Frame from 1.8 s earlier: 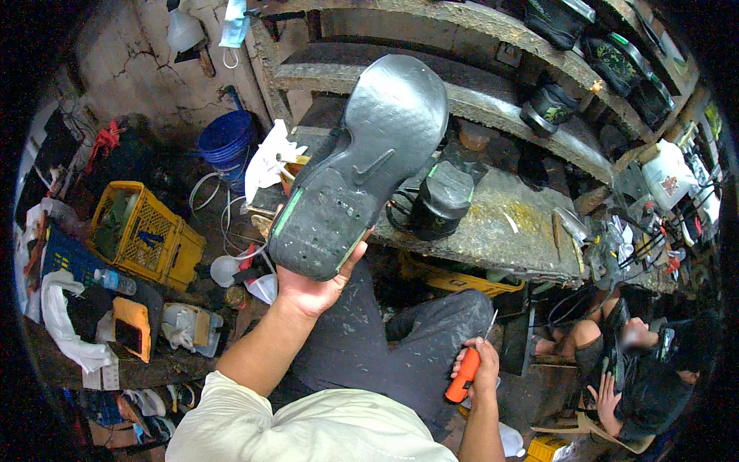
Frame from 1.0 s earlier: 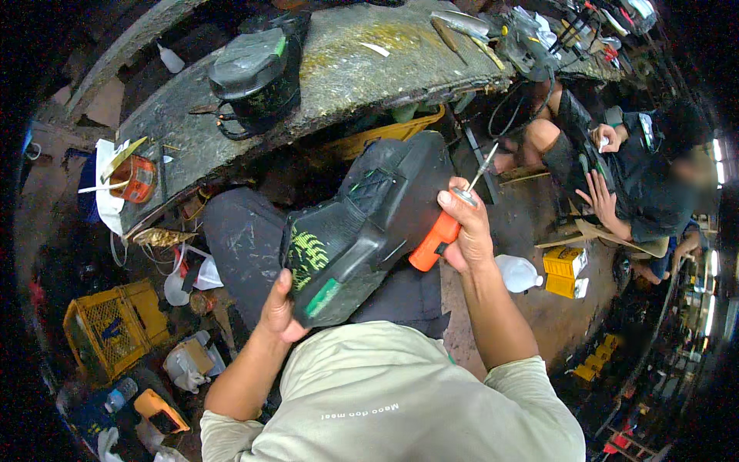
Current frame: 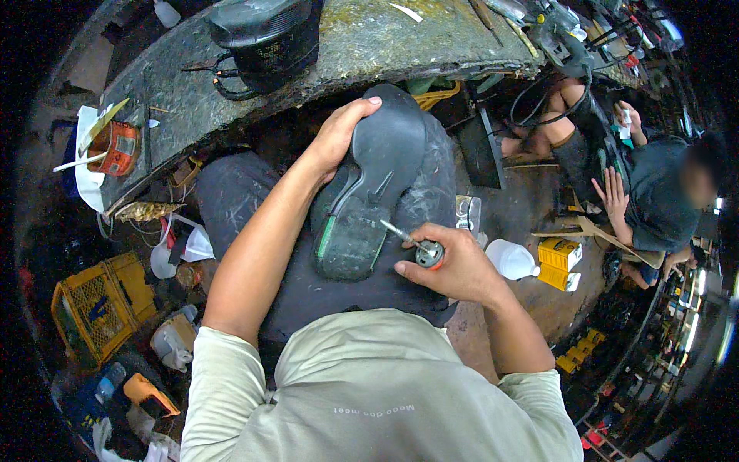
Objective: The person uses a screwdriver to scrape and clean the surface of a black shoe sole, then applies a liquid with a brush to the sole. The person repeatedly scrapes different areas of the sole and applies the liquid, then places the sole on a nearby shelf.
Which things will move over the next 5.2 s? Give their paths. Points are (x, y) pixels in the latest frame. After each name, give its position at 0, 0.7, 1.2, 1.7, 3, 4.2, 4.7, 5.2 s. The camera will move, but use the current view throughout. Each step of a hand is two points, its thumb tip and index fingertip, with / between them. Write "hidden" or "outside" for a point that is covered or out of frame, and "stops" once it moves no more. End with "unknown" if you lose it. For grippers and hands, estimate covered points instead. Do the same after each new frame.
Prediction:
black sneaker with green accents: (369, 185) (370, 192) (359, 206) (346, 247) (346, 246) (343, 248) (341, 262) (300, 225)
orange-handled screwdriver-like tool: (427, 252) (436, 207) (471, 244) (470, 222) (459, 224) (457, 229) (457, 226) (447, 230)
left hand: (375, 101)/(386, 114) (382, 106)/(390, 113) (409, 119)/(403, 127) (427, 187)/(413, 173) (425, 181)/(412, 188) (423, 180)/(418, 184) (225, 254)/(238, 215) (214, 150)/(252, 127)
right hand: (406, 263)/(413, 244) (407, 215)/(420, 201) (450, 250)/(463, 236) (456, 236)/(458, 214) (444, 232)/(444, 216) (446, 235)/(449, 217) (430, 236)/(424, 219) (422, 246)/(424, 229)

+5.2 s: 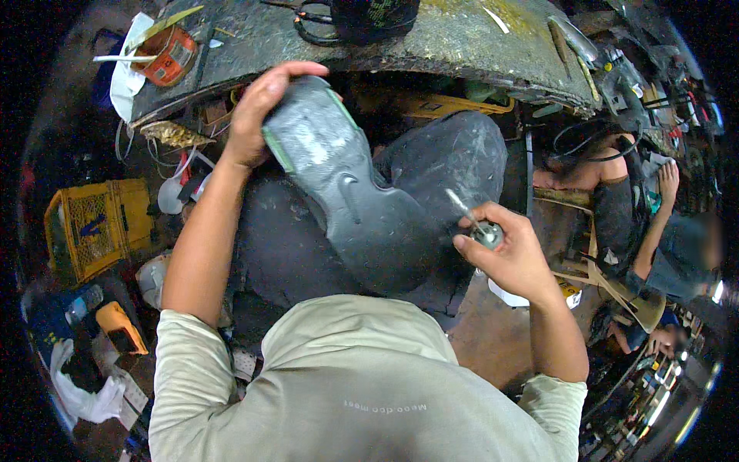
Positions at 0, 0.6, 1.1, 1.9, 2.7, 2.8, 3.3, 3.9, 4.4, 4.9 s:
black sneaker with green accents: (344, 187) (379, 196) (382, 196) (382, 200) (381, 200) (381, 200) (380, 200) (381, 199) (381, 200) hidden
orange-handled screwdriver-like tool: (486, 233) (469, 209) (466, 209) (465, 213) (463, 219) stops
left hand: (281, 82)/(323, 75) (355, 80)/(375, 87) stops
right hand: (459, 242)/(464, 226) (453, 213)/(465, 198) (451, 210)/(463, 199) (449, 217)/(458, 201) stops

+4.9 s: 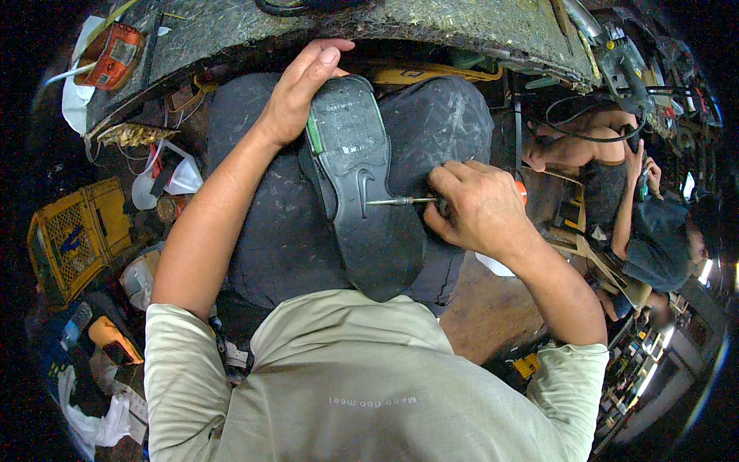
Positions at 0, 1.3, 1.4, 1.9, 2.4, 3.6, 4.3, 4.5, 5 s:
black sneaker with green accents: hidden (361, 188) (361, 188) (339, 188) (319, 141) (319, 134) (324, 137) (331, 137) (331, 136)
orange-handled screwdriver-like tool: (450, 202) (448, 197) (448, 198) (453, 191) (424, 215) (418, 192) (520, 212) (527, 227) (554, 237)
right hand: (434, 205)/(443, 188) (434, 196)/(445, 182) (433, 195)/(446, 183) (449, 187)/(457, 174) (395, 213)/(424, 195) (394, 189)/(424, 182) (492, 213)/(495, 148) (498, 233)/(497, 184) (516, 239)/(524, 203)

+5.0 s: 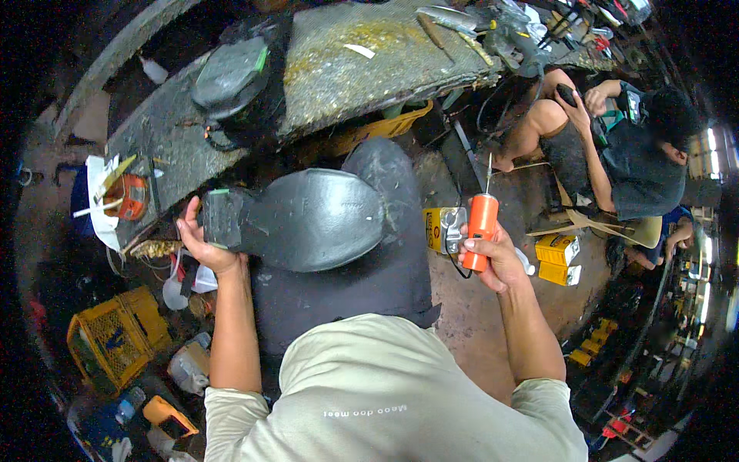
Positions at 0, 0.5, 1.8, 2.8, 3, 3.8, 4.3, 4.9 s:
black sneaker with green accents: (294, 219) (300, 219) (338, 83) outside stops
orange-handled screwdriver-like tool: (480, 229) (549, 153) (538, 40) stops
black sneaker with green accents: (240, 87) (240, 87) (240, 87) (240, 87) (240, 87) (279, 61) (316, 57) (138, 318)
left hand: (177, 223)/(196, 196) (228, 194)/(254, 187) (287, 173)/(289, 126) unknown
right hand: (467, 243)/(470, 210) (534, 148)/(546, 139) (433, 142)/(428, 58) outside outside (272, 65)/(299, 33) (429, 147)/(454, 22) outside

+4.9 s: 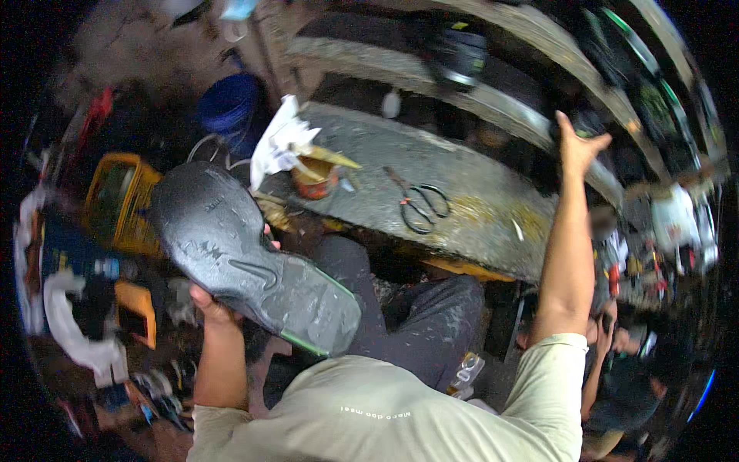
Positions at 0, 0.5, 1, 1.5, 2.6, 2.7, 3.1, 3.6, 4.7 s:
black sneaker with green accents: (254, 263) (247, 260) (247, 274) (263, 268) (256, 278) (257, 280) (255, 273) (287, 291) (249, 251)
black sneaker with green accents: (587, 125) (553, 111) stops
yellow-handled glue brush: (328, 156) (328, 156) (354, 127) (353, 156) (338, 154) (344, 146) (341, 141) (346, 138) (333, 237)
left hand: (189, 291)/(236, 218) (191, 272)/(220, 226) (193, 291)/(214, 247) (269, 301)/(243, 252) (267, 322)/(248, 230) (269, 322)/(249, 231) (211, 266)/(240, 225) (226, 253)/(291, 230) (178, 232)/(241, 196)
right hand: (561, 110)/(605, 128) (456, 171)/(460, 164) (380, 137)/(379, 139) (360, 161)/(364, 150) (347, 155)/(351, 146) (351, 147)/(355, 138) (342, 144)/(348, 136) (353, 137)/(356, 128) (382, 225)/(380, 205)

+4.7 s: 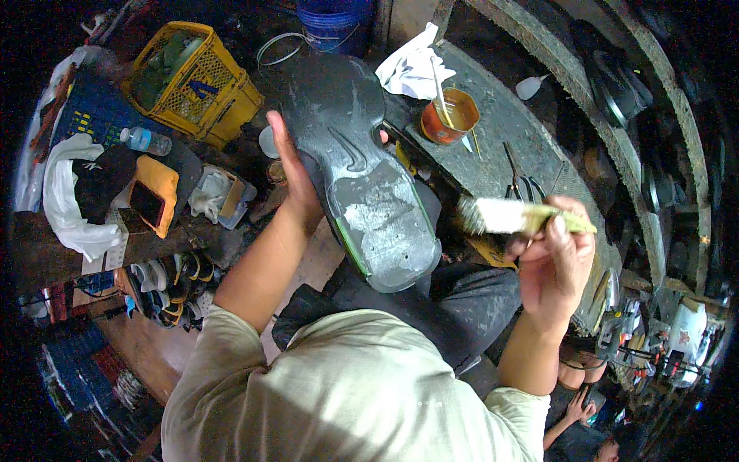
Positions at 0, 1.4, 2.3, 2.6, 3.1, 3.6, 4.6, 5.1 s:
black sneaker with green accents: (356, 171) (406, 221) (404, 229) (404, 231) (401, 229) (399, 227) (413, 267) (379, 282)
yellow-handled glue brush: (525, 217) (505, 344) (519, 350) (510, 345) (517, 349) (523, 348) (450, 295) (447, 247)
left hand: (262, 114)/(363, 102) (355, 99)/(424, 116) (351, 104)/(417, 130) (353, 109)/(422, 129) (346, 107)/(417, 135) (344, 107)/(418, 137) (349, 250)/(364, 246) (381, 338)/(361, 269)
right hand: (555, 224)/(546, 198) (500, 361)/(517, 338) (513, 368)/(528, 343) (510, 357)/(522, 339) (508, 364)/(522, 345) (516, 367)/(527, 345) (453, 311)/(468, 294) (451, 265)/(460, 248)

